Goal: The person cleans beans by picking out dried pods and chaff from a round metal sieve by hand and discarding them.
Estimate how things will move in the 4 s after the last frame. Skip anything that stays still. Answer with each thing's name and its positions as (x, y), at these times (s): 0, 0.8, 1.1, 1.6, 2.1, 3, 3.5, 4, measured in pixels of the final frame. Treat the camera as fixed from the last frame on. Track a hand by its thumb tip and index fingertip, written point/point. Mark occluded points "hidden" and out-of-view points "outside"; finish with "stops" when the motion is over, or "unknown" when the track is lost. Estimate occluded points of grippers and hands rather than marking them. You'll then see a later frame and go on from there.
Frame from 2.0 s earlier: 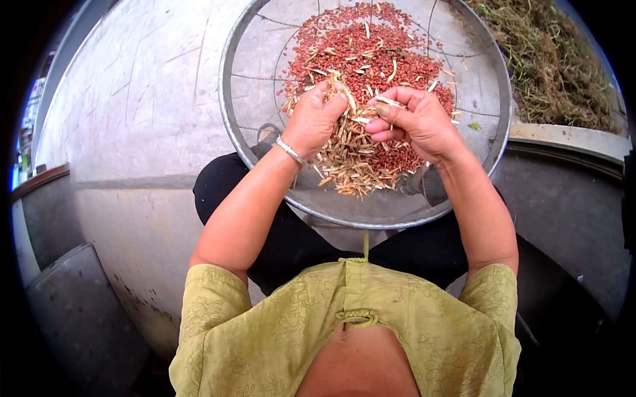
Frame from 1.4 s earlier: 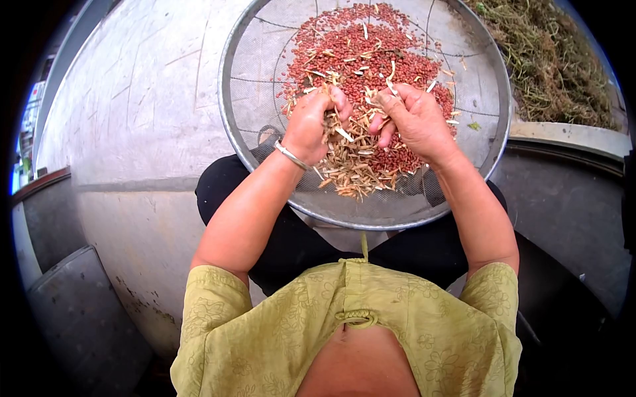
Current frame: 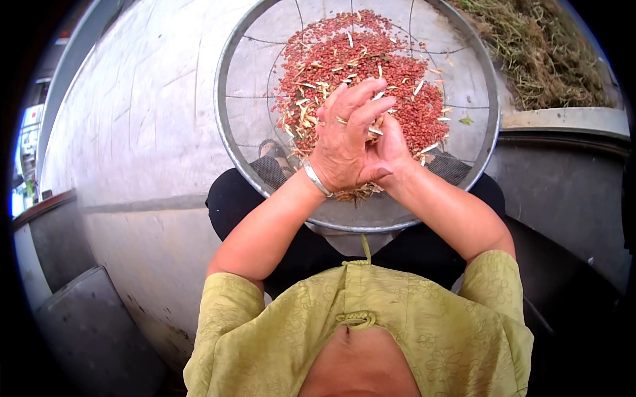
handful of dried bean pod husks: (372, 127) (516, 229) (485, 234) hidden hidden hidden hidden hidden
left hand: (403, 167)/(390, 102) (321, 100)/(323, 69) (267, 302)/(281, 277) outside outside (166, 391)/outside outside (228, 314)/(265, 292)
right hand: (370, 96)/(342, 95) (528, 226)/(527, 216) (503, 232)/(497, 234) (527, 206)/(524, 198) (418, 84)/(430, 67) (354, 57)/(358, 30) (303, 171)/(284, 151) (379, 122)/(371, 95)

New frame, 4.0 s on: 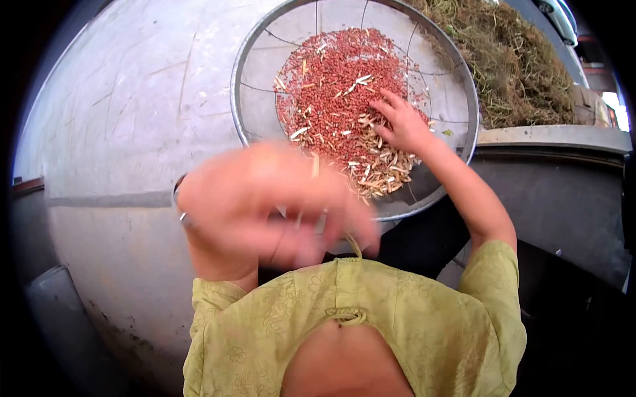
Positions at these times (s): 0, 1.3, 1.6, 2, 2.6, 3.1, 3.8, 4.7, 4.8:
handful of dried bean pod husks: hidden (352, 141) (336, 131) (337, 108) (358, 120) (349, 123) (319, 109) (332, 118) (333, 120)
left hand: (332, 259)/(361, 234) (334, 141)/(339, 137) (336, 124)/(339, 124) (335, 87)/(342, 95) (340, 93)/(360, 108) (338, 96)/(364, 108) (311, 75)/(321, 97) (336, 85)/(337, 108) (342, 91)/(338, 115)
right hand: (379, 126)/(375, 102) (381, 136)/(373, 127) (360, 156)/(354, 124) (350, 181)/(339, 176) (376, 110)/(370, 115) (387, 121)/(370, 103) (357, 191)/(340, 178) (362, 149)/(359, 149) (369, 142)/(366, 144)

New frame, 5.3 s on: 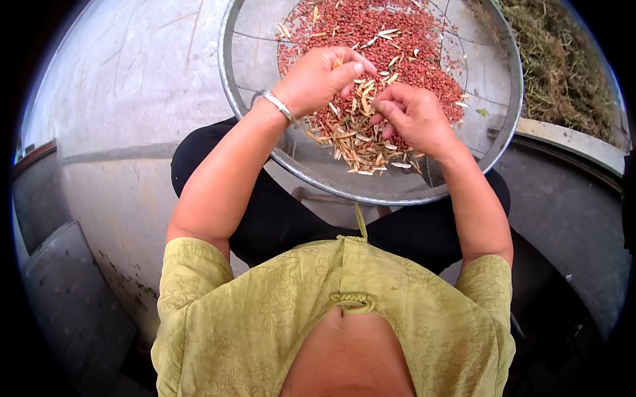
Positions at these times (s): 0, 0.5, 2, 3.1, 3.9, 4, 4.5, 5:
handful of dried bean pod husks: (339, 67) (352, 84) (350, 72) (354, 76) (335, 58) hidden hidden hidden
left hand: (365, 67)/(374, 72) (381, 90)/(370, 101) (372, 73)/(369, 76) (375, 71)/(376, 79) (358, 52)/(368, 63) (360, 72)/(367, 78) (378, 111)/(369, 107) (381, 87)/(377, 100)
right hand: (379, 105)/(376, 106) (389, 84)/(378, 89) (384, 77)/(378, 73) (393, 78)/(396, 75) (354, 132)/(356, 124) (361, 122)/(364, 116) (391, 96)/(396, 103) (387, 77)/(387, 82)

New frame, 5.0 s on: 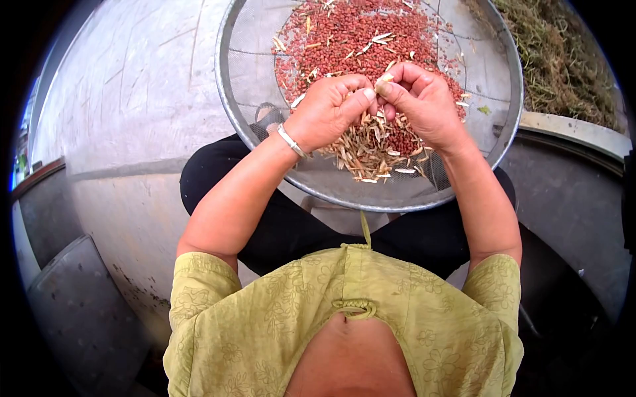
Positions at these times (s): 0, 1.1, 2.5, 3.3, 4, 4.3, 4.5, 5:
handful of dried bean pod husks: hidden hidden (331, 57) (353, 68) (362, 72) (363, 61) (338, 64) (324, 64)
left hand: (375, 95)/(373, 109) (378, 65)/(375, 75) (348, 58)/(354, 58) (363, 68)/(364, 72) (381, 72)/(374, 77) (375, 65)/(370, 75) (353, 54)/(348, 57) (339, 42)/(345, 52)
right hand: (380, 85)/(380, 89) (392, 75)/(397, 79) (364, 110)/(375, 108) (386, 74)/(379, 70) (390, 78)/(389, 69) (389, 82)/(391, 59) (404, 112)/(410, 109) (371, 92)/(369, 86)

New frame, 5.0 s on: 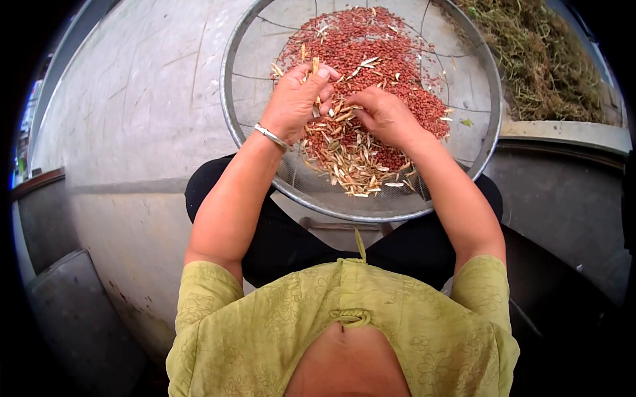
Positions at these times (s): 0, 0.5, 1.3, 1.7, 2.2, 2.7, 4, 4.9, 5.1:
handful of dried bean pod husks: (317, 87) (321, 79) (340, 90) (315, 69) (307, 69) (326, 80) (351, 122) (299, 74) (295, 73)
left hand: (329, 68)/(335, 76) (334, 75)/(338, 81) (358, 87)/(356, 89) (328, 64)/(335, 67) (318, 65)/(327, 69) (340, 79)/(344, 83) (350, 80)/(364, 99) (298, 39)/(317, 37) (295, 37)/(316, 33)
right hand: (360, 112)/(357, 107) (362, 104)/(360, 101) (359, 89)/(361, 100) (395, 88)/(389, 73) (385, 104)/(381, 96) (379, 82)/(384, 88) (360, 114)/(354, 103) (350, 143)/(338, 130) (367, 112)/(362, 91)

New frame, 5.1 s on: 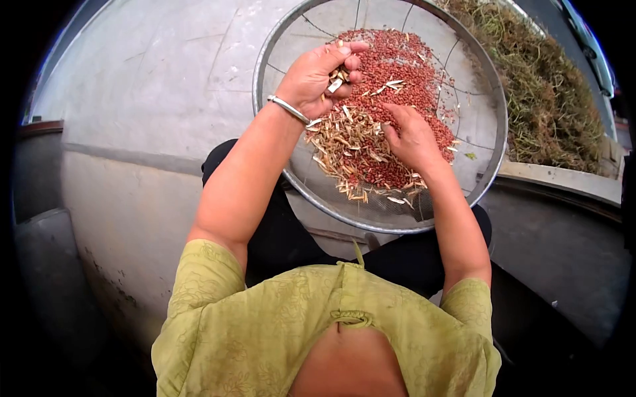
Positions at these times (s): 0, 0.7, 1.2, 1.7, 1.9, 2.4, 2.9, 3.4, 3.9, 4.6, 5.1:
handful of dried bean pod husks: (338, 78) (339, 83) (377, 123) (380, 124) (378, 120) (436, 159) (483, 199) (516, 233) (466, 270) hidden hidden
left hand: (349, 46)/(365, 48) (352, 46)/(369, 51) (388, 98)/(392, 110) (386, 95)/(398, 111) (385, 94)/(398, 107) (420, 128)/(421, 114) (464, 194)/(484, 140) (535, 268)/(566, 231) (471, 195)/(472, 149) (360, 118)/(371, 116) (328, 154)/(340, 118)
right hand: (387, 130)/(386, 109) (367, 127)/(367, 126) (405, 110)/(401, 109) (425, 111)/(420, 91) (436, 103)/(428, 86) (409, 101)/(392, 87) (470, 130)/(459, 108) (528, 226)/(537, 224) (475, 280)/(473, 267) (511, 254)/(510, 244) (436, 187)/(439, 164)

